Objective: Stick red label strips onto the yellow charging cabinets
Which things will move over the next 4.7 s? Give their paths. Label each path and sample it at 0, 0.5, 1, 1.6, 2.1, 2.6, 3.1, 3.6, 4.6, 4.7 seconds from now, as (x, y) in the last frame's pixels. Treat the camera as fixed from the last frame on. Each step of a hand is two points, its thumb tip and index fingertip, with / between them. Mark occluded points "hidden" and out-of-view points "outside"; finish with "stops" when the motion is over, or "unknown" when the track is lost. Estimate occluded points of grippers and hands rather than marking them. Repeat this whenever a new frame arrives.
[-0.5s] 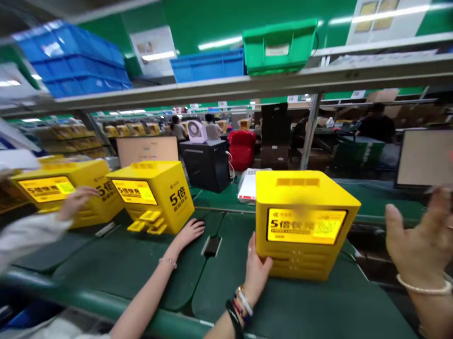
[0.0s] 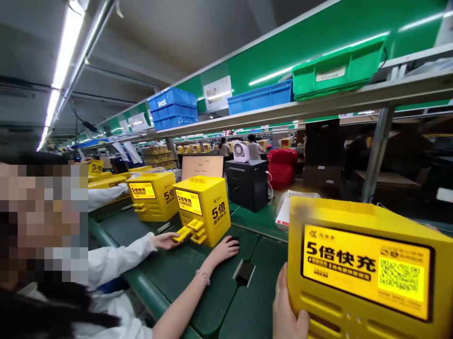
yellow charging cabinet: (365, 278) (353, 265) (345, 248) (346, 253) stops
red label strip: hidden hidden (358, 258) (338, 249) (334, 247) stops
left hand: (305, 300)/(291, 260) (303, 270)/(290, 238) (304, 253)/(291, 229) (302, 259)/(295, 232) (302, 260)/(296, 233) (303, 260)/(297, 234) (303, 259)/(298, 233) (303, 260)/(297, 232) (303, 260)/(304, 235) (303, 260)/(305, 236)

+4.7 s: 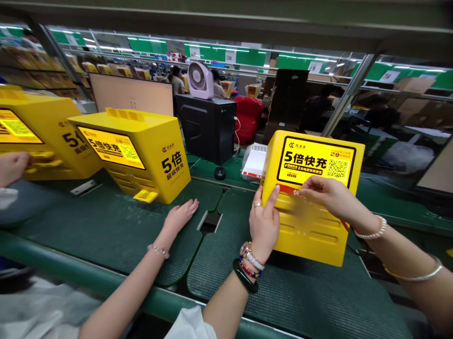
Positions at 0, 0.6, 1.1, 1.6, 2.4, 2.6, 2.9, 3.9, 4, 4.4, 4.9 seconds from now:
yellow charging cabinet: (311, 198) (308, 195) (308, 194) (307, 193) (307, 193) (308, 193) (308, 193) (306, 191) stops
red label strip: (303, 194) (310, 197) (312, 192) (310, 192) (314, 195) (312, 194) (310, 202) (311, 189) stops
right hand: (298, 191)/(305, 195) (315, 198)/(315, 192) (352, 200)/(354, 197) (355, 198)/(349, 196) (355, 207)/(354, 208) (350, 208)/(350, 214) (354, 214)/(351, 221) (344, 197)/(345, 189) (344, 197)/(345, 189) (345, 196)/(345, 189) (344, 194)/(350, 185)

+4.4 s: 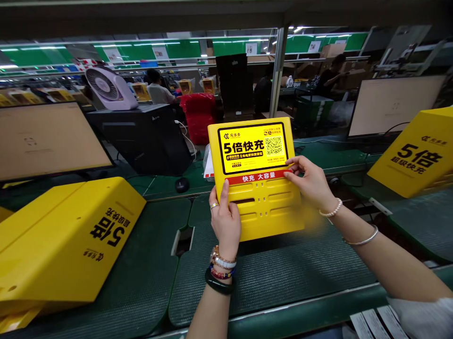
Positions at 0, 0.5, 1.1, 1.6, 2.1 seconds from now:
yellow charging cabinet: (256, 179) (255, 178) (256, 181) (258, 195) (259, 180)
red label strip: (258, 176) (258, 175) (256, 175) (271, 222) (273, 201)
left hand: (228, 203)/(225, 182) (228, 202)/(225, 180) (227, 198)/(224, 178) (253, 246)/(234, 230) (249, 232)/(232, 213)
right hand: (286, 173)/(287, 166) (287, 170)/(290, 160) (301, 200)/(296, 191) (320, 153)/(317, 160) (307, 150)/(305, 152)

